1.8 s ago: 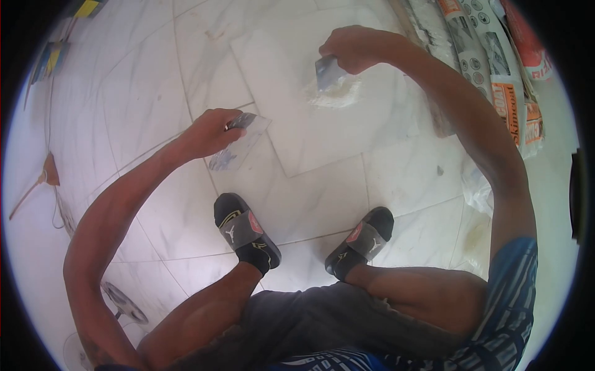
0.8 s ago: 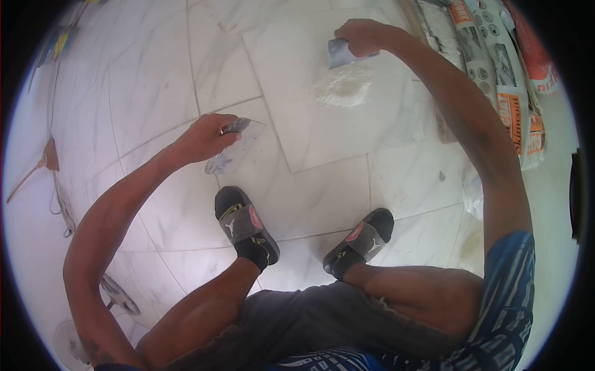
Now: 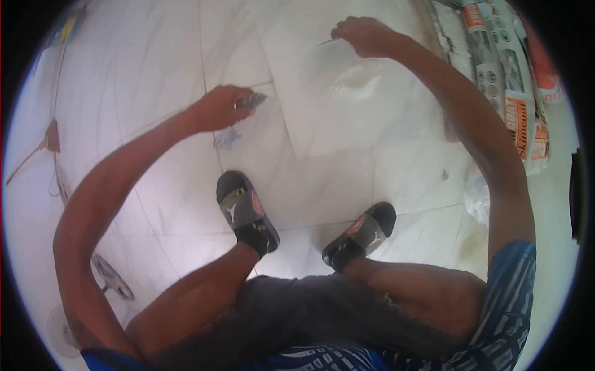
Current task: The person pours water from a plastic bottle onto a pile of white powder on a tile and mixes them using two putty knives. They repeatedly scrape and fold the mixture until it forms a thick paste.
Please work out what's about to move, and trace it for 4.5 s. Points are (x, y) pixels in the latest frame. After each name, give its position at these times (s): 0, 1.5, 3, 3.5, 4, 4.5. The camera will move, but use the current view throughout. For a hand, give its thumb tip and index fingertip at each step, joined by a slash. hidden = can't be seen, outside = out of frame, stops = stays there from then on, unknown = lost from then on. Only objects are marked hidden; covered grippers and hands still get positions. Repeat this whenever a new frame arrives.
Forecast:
silver putty knife: (240, 125) (252, 125) (266, 107) (263, 107) stops
dark putty knife: (329, 42) hidden (337, 107) (357, 100) (363, 135) (349, 87)
left hand: (250, 111)/(249, 103) (256, 112)/(253, 111) (273, 95)/(270, 91) (269, 95)/(264, 92) stops
right hand: (355, 41)/(339, 37) (335, 73)/(336, 69) (348, 125)/(348, 124) (374, 120)/(373, 119) (366, 153)/(367, 150) (365, 106)/(363, 103)

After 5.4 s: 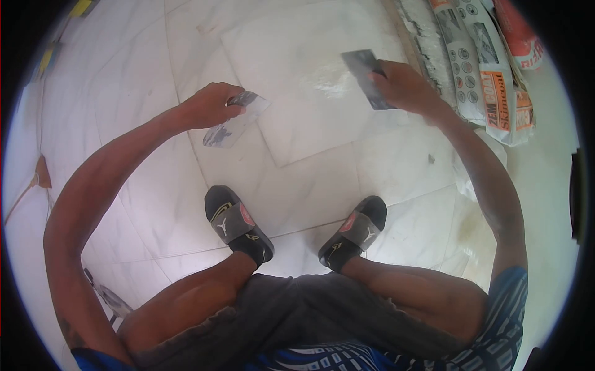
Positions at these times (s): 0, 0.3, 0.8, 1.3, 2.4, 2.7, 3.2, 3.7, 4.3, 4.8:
dark putty knife: (368, 79) (349, 115) (365, 134) stops
clear plastic bottle: (472, 234) (472, 234) (472, 234) (472, 234) (471, 188) (435, 125) (384, 92) (373, 89) (368, 89) (365, 88)
left hand: (240, 110)/(239, 105) (248, 106)/(248, 99) (244, 105)/(243, 99) (245, 98)/(244, 96) (244, 100)/(243, 95) (244, 104)/(240, 100) (243, 107)/(239, 103) (236, 105)/(236, 102) stops
right hand: (371, 76)/(378, 77) (369, 125)/(369, 124) (444, 136)/(446, 121) (494, 233)/(503, 243) (484, 205)/(494, 207) (449, 147)/(466, 141) (403, 106)/(416, 92) (390, 103)/(403, 87) (387, 104)/(397, 85) (383, 99)/(401, 87)

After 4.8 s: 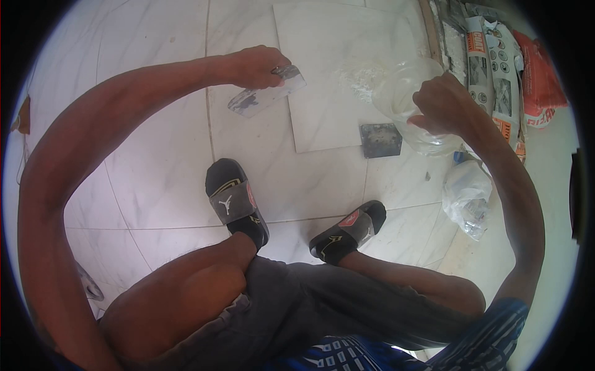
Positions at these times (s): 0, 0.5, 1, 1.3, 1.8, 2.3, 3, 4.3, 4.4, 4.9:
silver putty knife: (266, 93) (264, 93) (265, 92) (264, 92) (267, 91) (277, 89) (285, 91) (282, 90) (284, 90) (286, 92)
dark putty knife: (380, 140) (380, 140) (380, 140) (380, 140) (380, 140) (380, 140) (380, 140) (410, 116) (403, 123) (398, 131)
clear plastic bottle: (412, 105) (410, 104) (410, 102) (409, 102) (442, 152) (439, 237) (451, 241) stops
left hand: (278, 80)/(281, 73) (277, 81)/(277, 76) (278, 80)/(275, 75) (278, 80)/(274, 76) (279, 79)/(276, 74) (283, 79)/(277, 75) (292, 80)/(287, 75) (290, 80)/(284, 76) (292, 80)/(286, 77) (295, 83)/(285, 79)
right hand: (417, 117)/(435, 112) (414, 117)/(431, 108) (412, 114)/(429, 105) (411, 116)/(428, 106) (453, 182)/(461, 182) (440, 252)/(441, 254) (429, 202)/(438, 196) (426, 114)/(421, 101) (420, 123)/(414, 111) (416, 138)/(415, 123)

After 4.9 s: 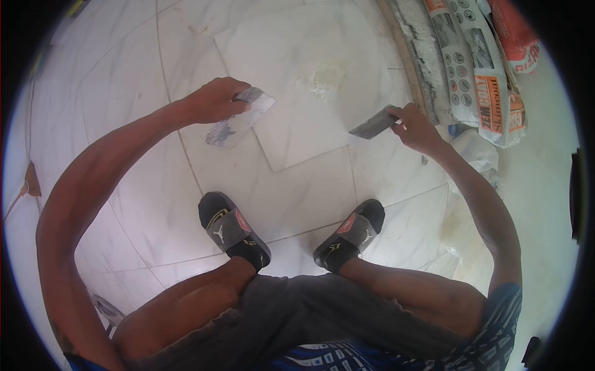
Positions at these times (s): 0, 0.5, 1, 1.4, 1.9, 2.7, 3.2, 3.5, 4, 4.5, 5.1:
dark putty knife: (375, 123) (360, 121) (362, 119) (361, 120) (365, 116) (374, 69) (358, 72) (321, 86) (369, 60) (348, 61) (338, 85)
left hand: (245, 107)/(238, 105) (248, 108)/(238, 106) (249, 109)/(241, 105) (251, 109)/(244, 105) (252, 109)/(245, 105) (246, 107)/(244, 104) (247, 108)/(242, 105) (255, 108)/(249, 105) (252, 106)/(245, 105) (248, 107)/(241, 106) (254, 107)/(250, 106)
right hand: (396, 126)/(391, 110) (383, 130)/(377, 126) (386, 128)/(378, 123) (387, 132)/(377, 125) (385, 122)/(378, 114) (379, 65)/(378, 67) (359, 77)/(354, 67) (337, 101)/(335, 96) (373, 57)/(372, 53) (352, 56)/(347, 53) (342, 100)/(334, 84)

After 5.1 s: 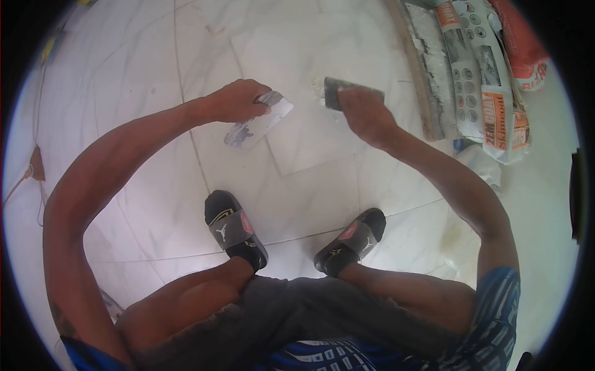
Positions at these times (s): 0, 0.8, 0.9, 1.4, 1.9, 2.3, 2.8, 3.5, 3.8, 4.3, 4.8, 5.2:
dark putty knife: (348, 95) (347, 106) (347, 97) (352, 103) (347, 90) (343, 96) (361, 97) (349, 84) (339, 100) (348, 93) (344, 99) (350, 87)
right hand: (350, 109)/(344, 93) (357, 117)/(355, 110) (355, 111)/(353, 104) (350, 110)/(346, 104) (353, 100)/(348, 93) (350, 101)/(346, 95) (375, 109)/(367, 105) (356, 102)/(354, 96) (352, 107)/(351, 101) (355, 101)/(353, 95) (356, 104)/(355, 101) (369, 96)/(363, 91)

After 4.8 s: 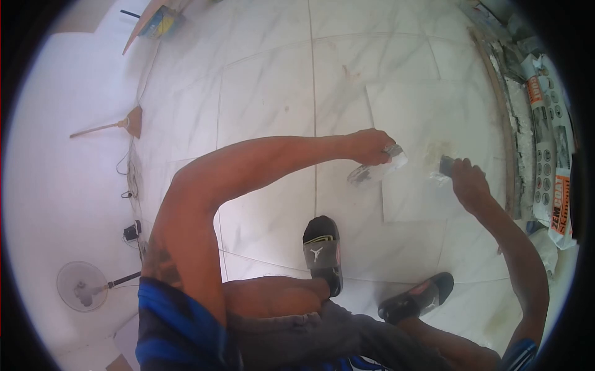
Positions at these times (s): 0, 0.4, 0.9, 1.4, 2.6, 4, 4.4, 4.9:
silver putty knife: (378, 167) (375, 167) (374, 166) (373, 167) (376, 167) (442, 169) (443, 166) (453, 176)
dark putty knife: (450, 167) (456, 157) (485, 156) (441, 155) (435, 167) (467, 187) (493, 168) (470, 174)
left hand: (389, 158)/(384, 156) (383, 159)/(387, 154) (381, 158)/(379, 153) (381, 157)/(378, 154) (385, 153)/(382, 153) (450, 154)/(441, 149) (437, 162)/(436, 159) (429, 163)/(437, 165)
right hand: (459, 173)/(458, 170) (470, 168)/(466, 162) (487, 150)/(487, 148) (455, 169)/(450, 162) (455, 178)/(446, 171) (474, 184)/(473, 190) (506, 174)/(507, 175) (486, 179)/(482, 175)

